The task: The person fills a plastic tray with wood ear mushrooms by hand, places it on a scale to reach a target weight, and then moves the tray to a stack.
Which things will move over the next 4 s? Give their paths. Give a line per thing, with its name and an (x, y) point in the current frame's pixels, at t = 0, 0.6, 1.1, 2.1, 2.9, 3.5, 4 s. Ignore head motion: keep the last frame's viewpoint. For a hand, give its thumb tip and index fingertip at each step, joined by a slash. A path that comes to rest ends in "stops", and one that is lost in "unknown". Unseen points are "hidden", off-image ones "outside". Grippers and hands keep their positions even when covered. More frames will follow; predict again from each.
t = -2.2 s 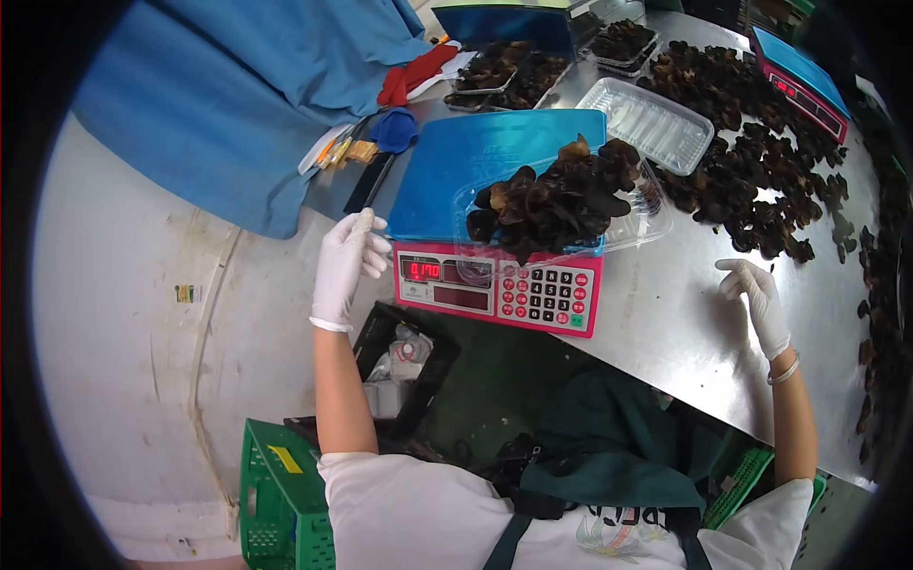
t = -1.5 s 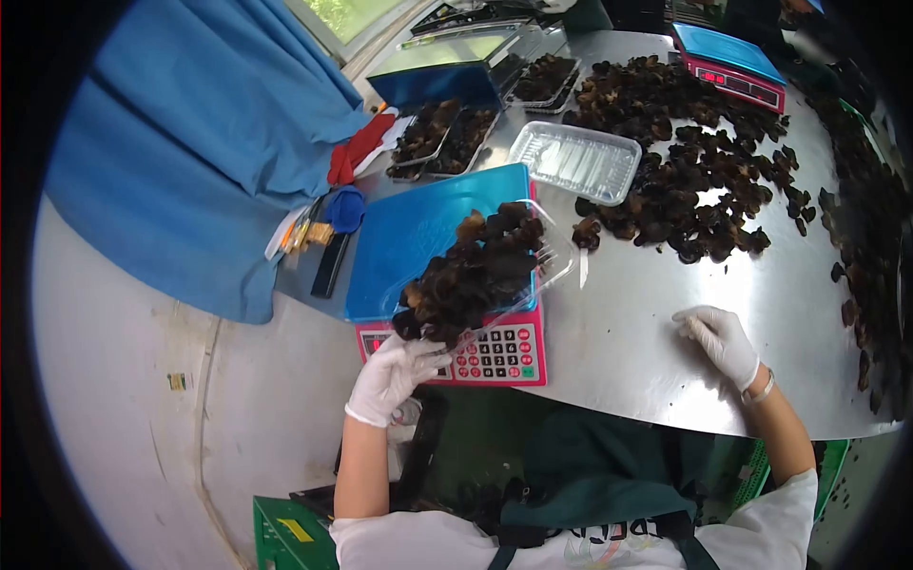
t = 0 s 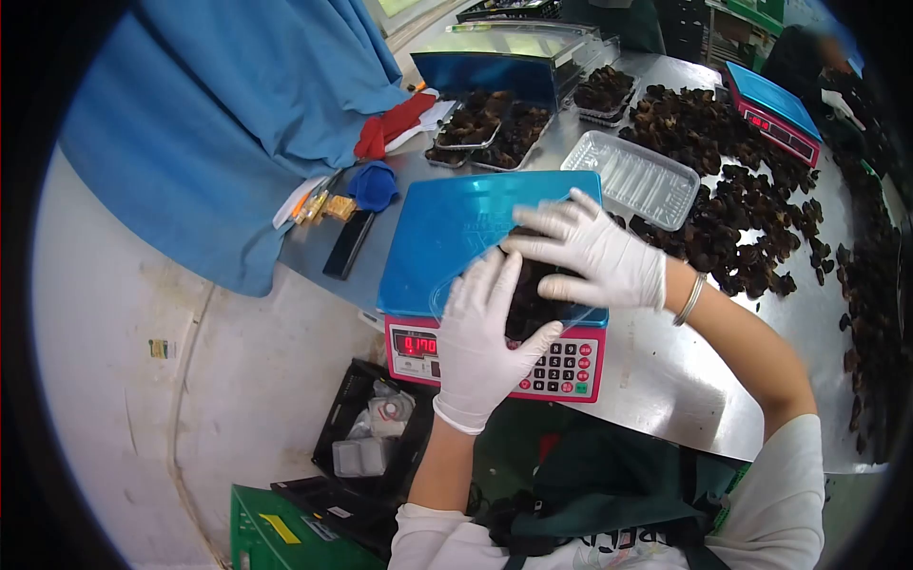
clear plastic tray: (525, 274) (545, 280) (559, 279) (649, 101) (607, 77) stops
left hand: (553, 324)/(517, 255) (387, 319)/(385, 300) (463, 339)/(484, 341) (627, 131)/(632, 123) (585, 87)/(584, 99) (624, 205)/(626, 202) (618, 201)/(620, 199)
right hand: (547, 290)/(524, 246) (681, 196)/(645, 202) (758, 319)/(745, 328) (748, 342)/(742, 347) stops

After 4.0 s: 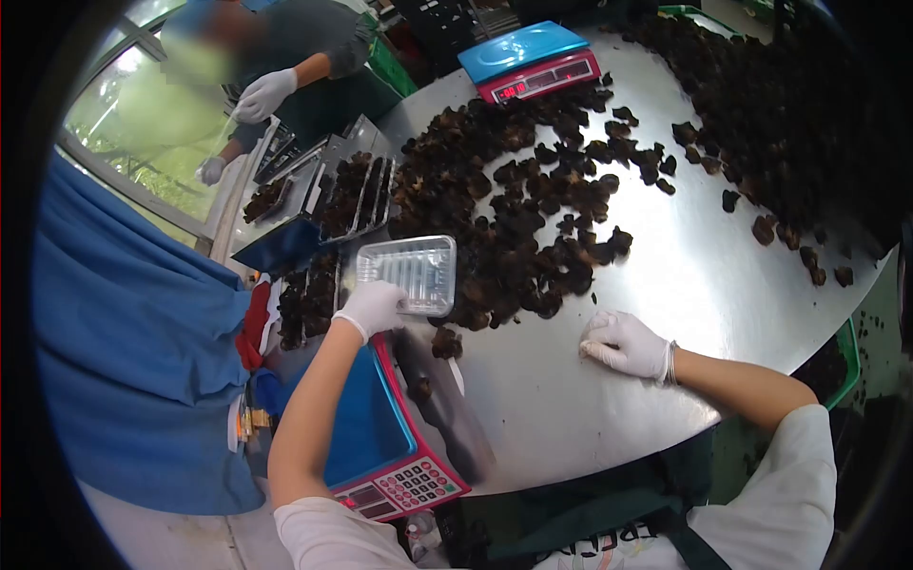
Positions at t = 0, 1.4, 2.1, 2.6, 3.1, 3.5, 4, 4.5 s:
clear plastic tray: (407, 275) (553, 309) (570, 327) (570, 327) (570, 327) (570, 327) (572, 316) (580, 309)
handful of wood ear mushrooms: hidden hidden (443, 153) (497, 144) (557, 253) (565, 308) (575, 316) (585, 304)
left hand: (397, 315)/(400, 309) (595, 343)/(587, 338) (457, 184)/(406, 155) (502, 166)/(487, 127) (560, 288)/(531, 230) (543, 362)/(547, 317) (492, 363)/(459, 338) (517, 368)/(515, 378)
right hand: (585, 350)/(591, 354) (665, 257)/(648, 258) (425, 141)/(424, 106) (491, 141)/(501, 133) (559, 264)/(562, 221) (588, 298)/(574, 255) (631, 253)/(631, 242) (658, 268)/(651, 271)

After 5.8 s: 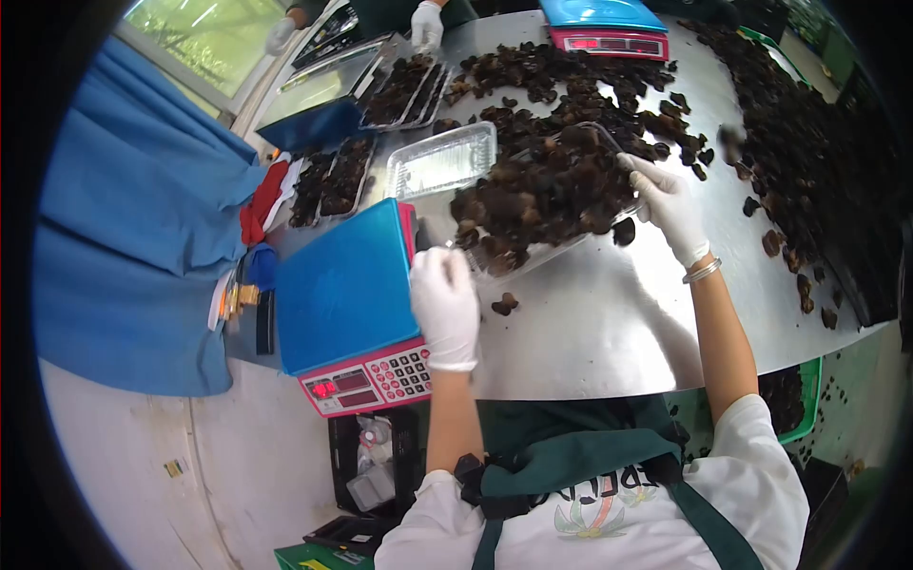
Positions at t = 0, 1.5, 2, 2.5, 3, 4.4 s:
clear plastic tray: (539, 199) (373, 290) stops
clear plastic tray: (441, 161) (530, 145) (594, 281) stops
handful of wood ear mushrooms: (539, 195) (370, 288) stops
handful of wood ear mushrooms: hidden hidden hidden (563, 161) (597, 255) (590, 272)
left hand: (456, 253)/(453, 267) (536, 361)/(536, 354) (537, 248)/(515, 228) (564, 181)/(549, 138) (597, 267)/(599, 209) (563, 254)/(543, 221)
right hand: (633, 174)/(622, 159) (583, 182)/(579, 177) (631, 236)/(643, 168) (575, 173)/(560, 142) (611, 277)/(609, 231) (411, 273)/(409, 258)

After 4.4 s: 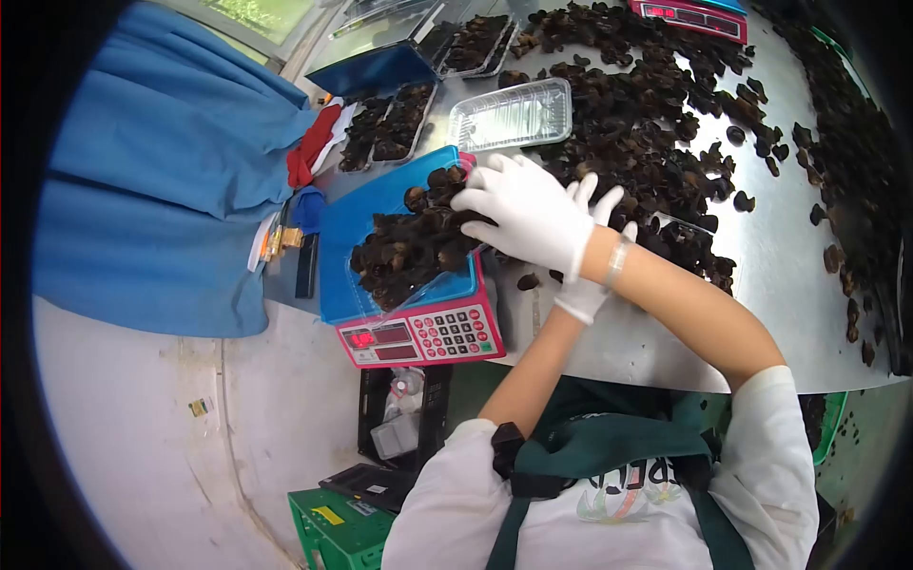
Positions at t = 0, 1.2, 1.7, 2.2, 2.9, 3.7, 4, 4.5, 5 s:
clear plastic tray: (421, 245) (421, 245) (421, 245) (421, 245) (415, 246) (409, 242) (372, 175) (339, 119) (368, 123)
handful of wood ear mushrooms: (417, 242) (417, 242) (417, 242) (417, 242) (410, 240) (405, 236) (370, 170) (337, 119) (366, 121)
left hand: (633, 228)/(617, 189) (574, 300)/(574, 284) (573, 300)/(573, 286) (573, 317)/(572, 301) (441, 308)/(422, 287) (340, 302)/(336, 307) (327, 255)/(325, 257) (312, 159)/(311, 165) (342, 153)/(348, 151)
right hand: (470, 229)/(469, 211) (482, 194)/(472, 189) (498, 188)/(498, 180) (539, 237)/(540, 219) (453, 249)/(456, 234) (481, 174)/(475, 170) (477, 103)/(462, 105) (757, 163)/(737, 161) (782, 213)/(766, 213)

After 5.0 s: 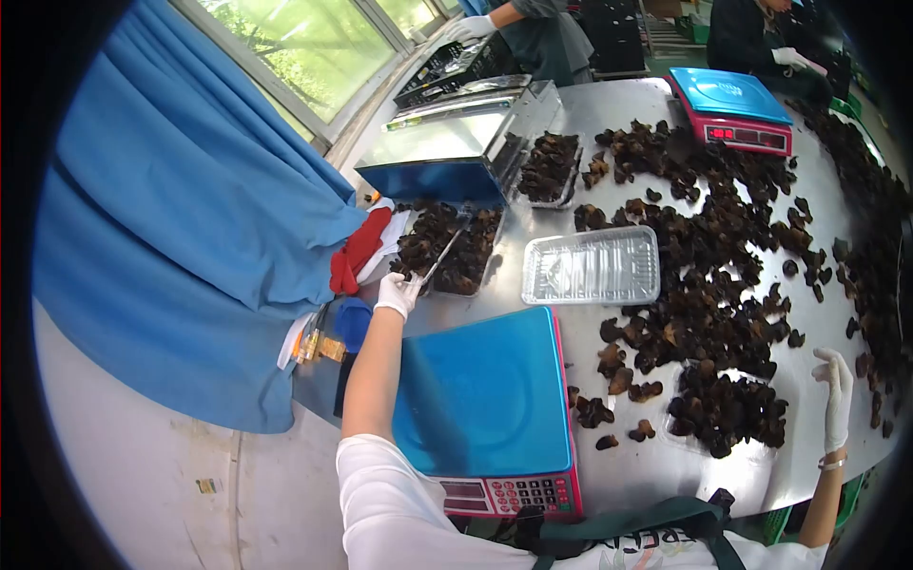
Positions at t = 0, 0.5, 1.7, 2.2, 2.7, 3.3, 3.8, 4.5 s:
clear plastic tray: (723, 409) (723, 409) (558, 426) (527, 428) stops
handful of wood ear mushrooms: (725, 409) (725, 409) (555, 422) (517, 435) stops
left hand: (398, 271)/(403, 270) (606, 428)/(619, 404) (468, 472)/(465, 461) (577, 515)/(579, 503) (668, 503)/(671, 498) (672, 500)/(674, 492) (667, 501)/(667, 495) (422, 464)/(422, 460)
right hand: (832, 359)/(818, 357) (795, 414)/(798, 394) (642, 376)/(630, 355) (488, 410)/(486, 398) (859, 428)/(856, 404) (733, 424)/(728, 388) (614, 260)/(615, 249) (636, 410)/(626, 376)

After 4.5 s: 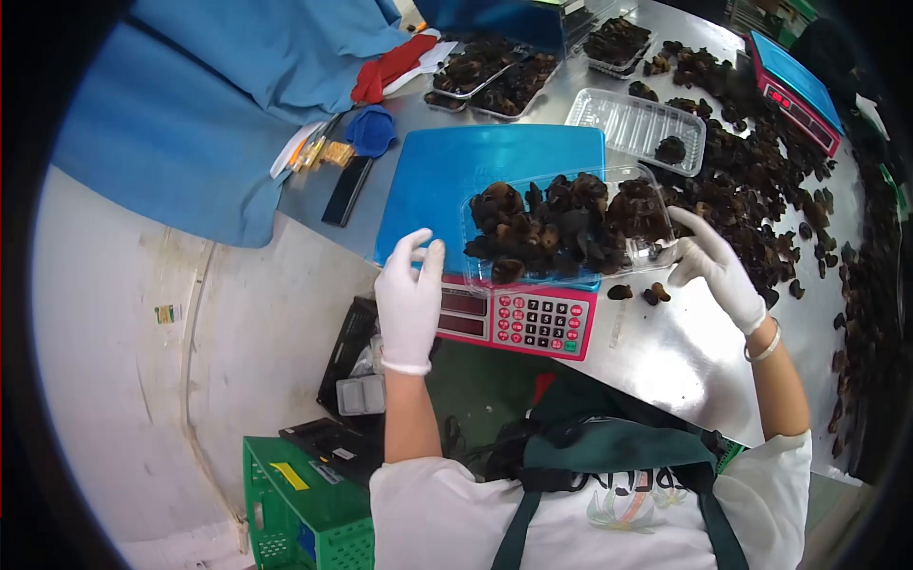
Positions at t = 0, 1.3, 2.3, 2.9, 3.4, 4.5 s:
clear plastic tray: (568, 225) (492, 120) (471, 62) stops
clear plastic tray: (636, 130) (636, 130) (636, 130) (638, 127) (642, 128) (720, 325)
handful of wood ear mushrooms: (564, 224) (490, 118) (469, 59) stops
wood ear mushroom piece: (671, 150) (671, 150) (671, 150) (671, 150) (682, 126) (772, 327)
left hand: (440, 245)/(437, 245) (411, 182)/(421, 169) (420, 77)/(423, 90) (562, 321)/(571, 315) (660, 374)/(667, 366) (708, 256)/(696, 176)
right hand: (682, 243)/(671, 215) (681, 152)/(660, 134) (775, 270)/(766, 259) (650, 165)/(653, 165) (660, 152)/(664, 150) (761, 288)/(787, 222)

